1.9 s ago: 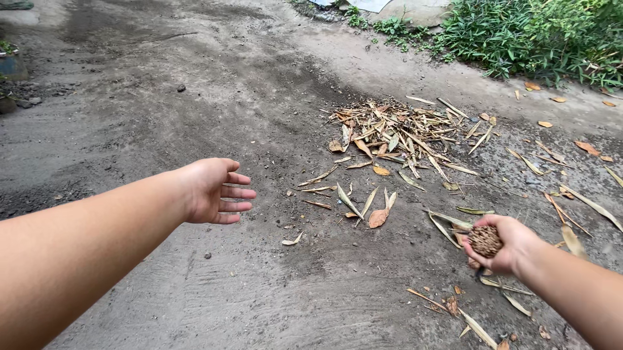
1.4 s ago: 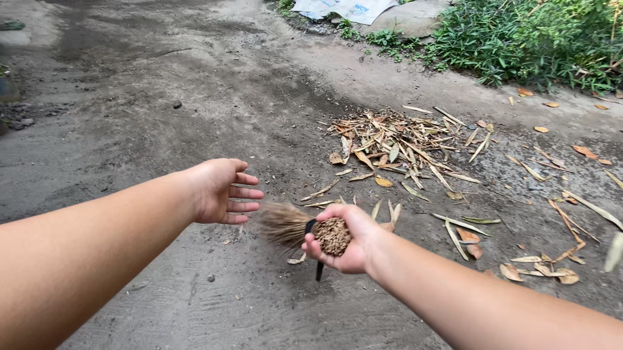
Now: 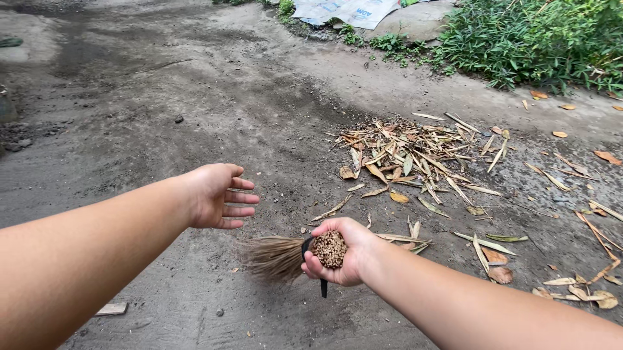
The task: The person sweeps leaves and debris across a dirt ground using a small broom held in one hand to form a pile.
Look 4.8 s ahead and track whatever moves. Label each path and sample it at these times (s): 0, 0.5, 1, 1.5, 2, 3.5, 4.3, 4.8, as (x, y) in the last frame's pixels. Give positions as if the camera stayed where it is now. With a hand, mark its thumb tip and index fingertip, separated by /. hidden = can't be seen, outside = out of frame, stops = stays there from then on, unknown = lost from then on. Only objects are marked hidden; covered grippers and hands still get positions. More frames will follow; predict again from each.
short stick broom with black band: (302, 255) (486, 254) (398, 206) (351, 226) (446, 200) (361, 145) (364, 165) (342, 134)
left hand: (237, 170)/(251, 188) (279, 165)/(291, 182) (279, 141)/(290, 159) (266, 126)/(276, 143) (262, 117)/(271, 134) (246, 82)/(256, 97) (246, 80)/(254, 94) (260, 75)/(268, 89)
right hand: (315, 232)/(313, 250) (508, 236)/(506, 249) (397, 195)/(393, 200) (371, 209)/(369, 223) (433, 187)/(437, 193) (355, 130)/(359, 137) (381, 150)/(382, 164) (339, 124)/(340, 133)

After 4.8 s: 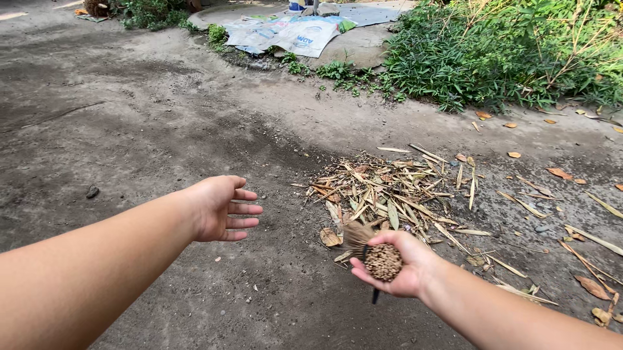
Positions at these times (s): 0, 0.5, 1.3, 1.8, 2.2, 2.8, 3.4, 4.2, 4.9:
short stick broom with black band: (374, 253) (339, 268) (415, 214) (339, 240) (466, 236) (343, 192) (427, 215) (431, 173) (417, 198)
left hand: (240, 182)/(255, 199) (248, 170)/(261, 187) (290, 149)/(300, 165) (262, 149)/(274, 164) (276, 143)/(285, 159) (273, 133)/(282, 148) (318, 137)/(326, 151) (340, 118)/(347, 133) (306, 111)/(312, 126)
right hand: (371, 244)/(367, 246) (354, 250)/(354, 264) (416, 203)/(411, 208) (358, 221)/(359, 242) (468, 224)/(470, 228) (347, 176)/(342, 194) (449, 198)/(443, 211) (436, 160)/(429, 177) (436, 187)/(433, 197)

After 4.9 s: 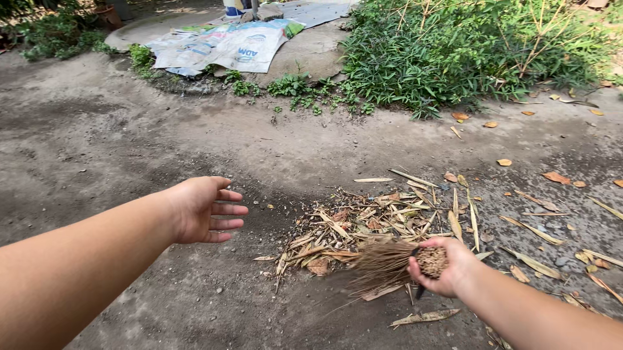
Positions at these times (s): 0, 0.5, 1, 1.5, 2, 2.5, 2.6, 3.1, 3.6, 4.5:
short stick broom with black band: (401, 262) (411, 223) (276, 238) (417, 235) (465, 204) (297, 204) (283, 217) (392, 217) (374, 198) (459, 213)
pile of dry leaves and debris: (360, 233) (360, 233) (360, 233) (401, 226) (400, 218) (411, 201) (411, 201) (382, 208) (380, 203) (405, 210)
left hand: (227, 182)/(240, 200) (232, 165)/(244, 182) (200, 169)/(215, 185) (251, 166)/(262, 182) (267, 143)/(279, 160) (220, 144)/(233, 159) (209, 147)/(221, 161) (217, 138)/(228, 153) (243, 136)/(253, 152) (252, 139)/(262, 154)
right hand: (423, 246)/(421, 257) (408, 204)/(407, 208) (285, 220)/(283, 236) (443, 216)/(451, 241) (443, 188)/(443, 194) (301, 189)/(294, 204) (290, 200)/(285, 215) (405, 202)/(417, 214) (372, 181)/(371, 190) (440, 202)/(444, 205)

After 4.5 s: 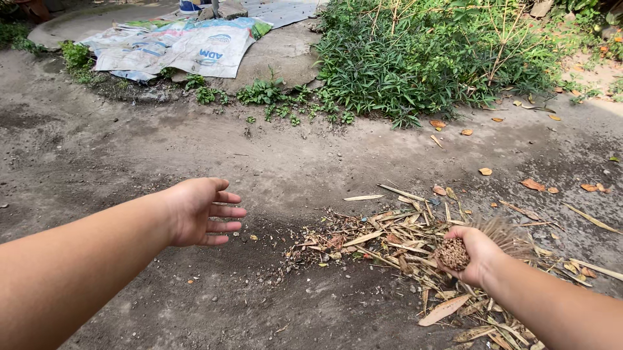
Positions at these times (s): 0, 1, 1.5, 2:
short stick broom with black band: (467, 248) (347, 249) (377, 199) (189, 195)
pile of dry leaves and debris: (409, 248) (414, 235) (372, 248) (372, 248)
left hand: (224, 183)/(238, 201) (163, 194)/(183, 211) (114, 204)/(140, 219) outside
right hand: (446, 235)/(448, 237) (354, 230)/(358, 237) (366, 156)/(360, 165) (173, 132)/(168, 148)

